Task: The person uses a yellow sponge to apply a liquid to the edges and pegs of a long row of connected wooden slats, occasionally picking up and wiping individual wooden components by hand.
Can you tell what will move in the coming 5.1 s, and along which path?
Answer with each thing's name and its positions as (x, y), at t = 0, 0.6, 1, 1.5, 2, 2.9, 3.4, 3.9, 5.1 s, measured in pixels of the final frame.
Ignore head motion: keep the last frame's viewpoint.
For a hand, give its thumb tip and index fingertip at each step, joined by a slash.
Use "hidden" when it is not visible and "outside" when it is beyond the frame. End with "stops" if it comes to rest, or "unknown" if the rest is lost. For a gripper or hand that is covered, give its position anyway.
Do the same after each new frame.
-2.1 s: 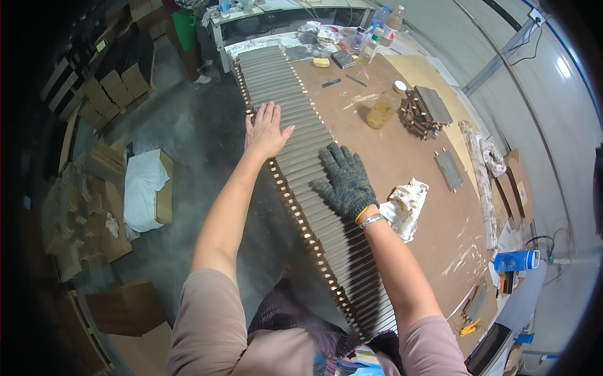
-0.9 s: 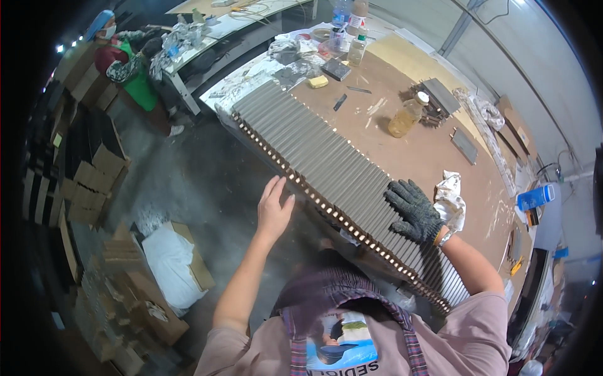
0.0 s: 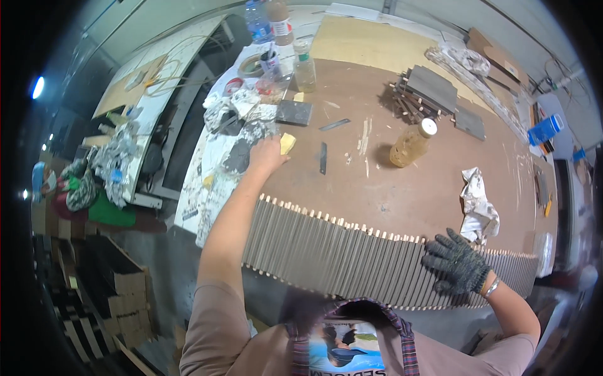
yellow sponge: (285, 144) (269, 155) (253, 148) (245, 148) (237, 142) (240, 139) (241, 134) (237, 131) (246, 135)
left hand: (283, 156)/(275, 143) (255, 155)/(271, 162) (214, 135)/(213, 130) (221, 129)/(222, 127) (231, 114)/(233, 114) (231, 119)/(233, 119) (222, 121)/(224, 119) (220, 134)/(222, 132) (225, 121)/(227, 122)
right hand: (436, 285)/(427, 260) (267, 163)/(270, 145) (250, 153)/(258, 136) (244, 150)/(249, 141) (239, 144)/(242, 139) (243, 141)/(244, 139) (245, 132)/(244, 135) (244, 123)/(242, 126) (254, 128)/(250, 133)

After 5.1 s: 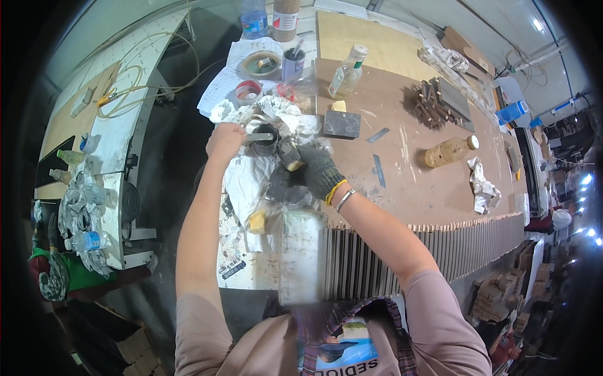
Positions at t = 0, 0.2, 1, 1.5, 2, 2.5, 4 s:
yellow sponge: (290, 155) (289, 153) (281, 156) (289, 156) (293, 152) (293, 154) (303, 162)
thin metal spatula: (259, 137) (262, 138) (260, 143) (267, 150) (275, 149) hidden (286, 149)
left hand: (242, 137)/(243, 138) (244, 148)/(245, 148) (248, 157)/(249, 157) (253, 164)/(253, 163) (252, 163)/(255, 161) (268, 177)/(267, 164) (273, 165)/(273, 166)
right hand: (297, 145)/(291, 152) (297, 147)/(288, 147) (291, 148)/(282, 147) (299, 145)/(288, 143) (303, 140)/(294, 144) (302, 137)/(297, 144) (315, 152)/(303, 147)

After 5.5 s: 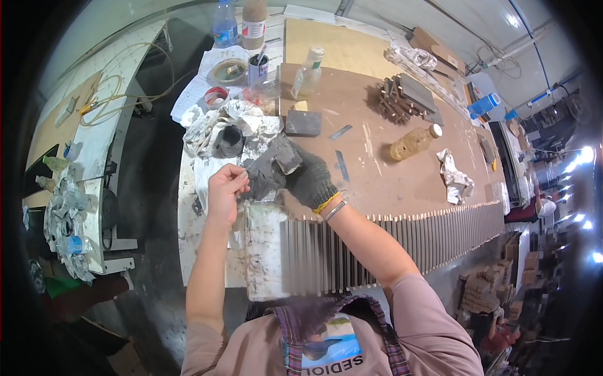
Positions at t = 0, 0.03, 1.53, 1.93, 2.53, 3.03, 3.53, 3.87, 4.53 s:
yellow sponge: (285, 155) (285, 155) (322, 207) (337, 207) (459, 213) (444, 192) (463, 191) (486, 217) (503, 208)
stained white rag: (454, 178) (454, 178) (454, 178) (454, 178) (454, 178) (451, 174) (447, 159) (461, 166) (461, 166)
left hand: (245, 173)/(244, 174) (244, 172)/(243, 173) (316, 219)/(323, 196) (327, 215)/(336, 198) (455, 211)/(457, 210) (441, 194)/(443, 188) (465, 193)/(462, 189) (487, 220)/(487, 214) (505, 210)/(503, 204)
right hand: (282, 162)/(277, 142) (283, 161)/(276, 143) (341, 214)/(325, 205) (408, 252)/(401, 252) (495, 267)/(489, 260) (454, 185)/(453, 169) (459, 151)/(457, 146) (492, 180)/(489, 173) (491, 212)/(489, 195)

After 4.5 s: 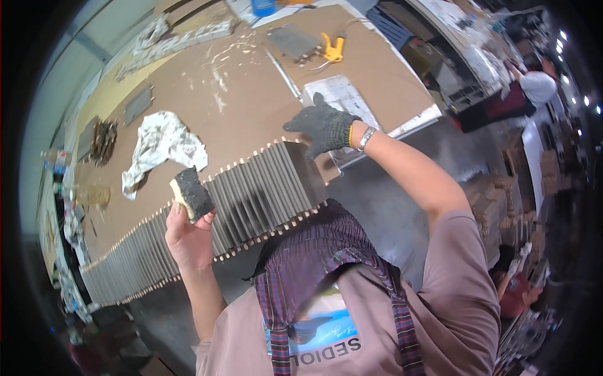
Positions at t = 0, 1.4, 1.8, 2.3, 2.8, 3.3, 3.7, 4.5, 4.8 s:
yellow sponge: (191, 195) (248, 164) (265, 165) (269, 178) (259, 170) (287, 218) (307, 232) (236, 168) (266, 256)
left hand: (172, 210)/(182, 188) (255, 174)/(246, 156) (261, 175)/(251, 157) (263, 190)/(252, 173) (261, 183)/(250, 165) (281, 230)/(280, 208) (297, 245)/(299, 224) (228, 184)/(230, 167) (248, 260)/(255, 242)
right hand: (307, 159)/(287, 127) (292, 165)/(283, 156) (292, 165)/(283, 156) (294, 165)/(284, 155) (293, 165)/(283, 155) (294, 164)/(283, 154) (292, 162)/(281, 152) (296, 163)/(285, 153) (297, 161)/(286, 150)

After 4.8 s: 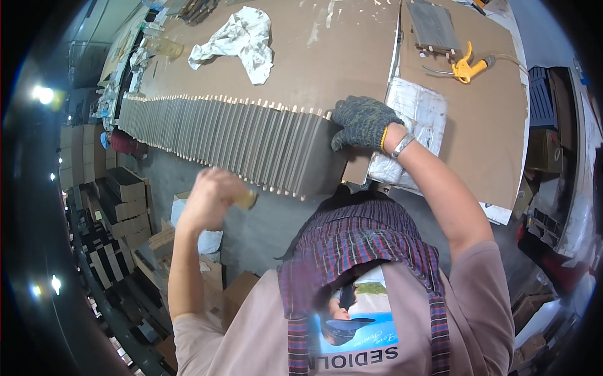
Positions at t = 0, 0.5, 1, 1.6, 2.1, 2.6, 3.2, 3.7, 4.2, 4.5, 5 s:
yellow sponge: (244, 197) (249, 197) (237, 160) (255, 140) (256, 124) (259, 133) (232, 186) (216, 158) (259, 164) (262, 123) (278, 136)
left hand: (229, 188)/(245, 180) (234, 189)/(248, 179) (227, 172)/(232, 147) (237, 145)/(248, 132) (238, 131)/(248, 118) (239, 141)/(249, 128) (226, 188)/(232, 173) (220, 166)/(215, 151) (253, 179)/(250, 160) (264, 137)/(261, 119) (267, 144)/(262, 126)
right hand: (338, 143)/(340, 124) (336, 146)/(343, 124) (331, 149)/(298, 108) (334, 148)/(313, 103) (343, 155)/(339, 121) (343, 150)/(343, 126) stops

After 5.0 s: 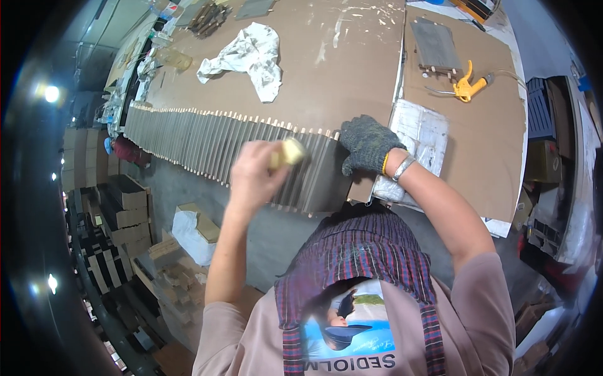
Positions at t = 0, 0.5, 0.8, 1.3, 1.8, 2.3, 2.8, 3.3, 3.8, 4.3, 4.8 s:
yellow sponge: (287, 153) (250, 127) (232, 200) (246, 174) (237, 157) (247, 143) (236, 150) (224, 157) (234, 155) (237, 155) (227, 171)
left hand: (276, 161)/(272, 144) (241, 139)/(241, 123) (220, 200)/(227, 183) (230, 170)/(241, 160) (222, 161)/(231, 148) (232, 147)/(239, 136) (253, 156)/(262, 142) (289, 139)/(291, 136) (233, 170)/(235, 166) (224, 164)/(226, 150) (211, 170)/(222, 159)
right hand: (349, 168)/(347, 145) (352, 170)/(350, 146) (353, 168)/(351, 134) (356, 176)/(361, 139) stops

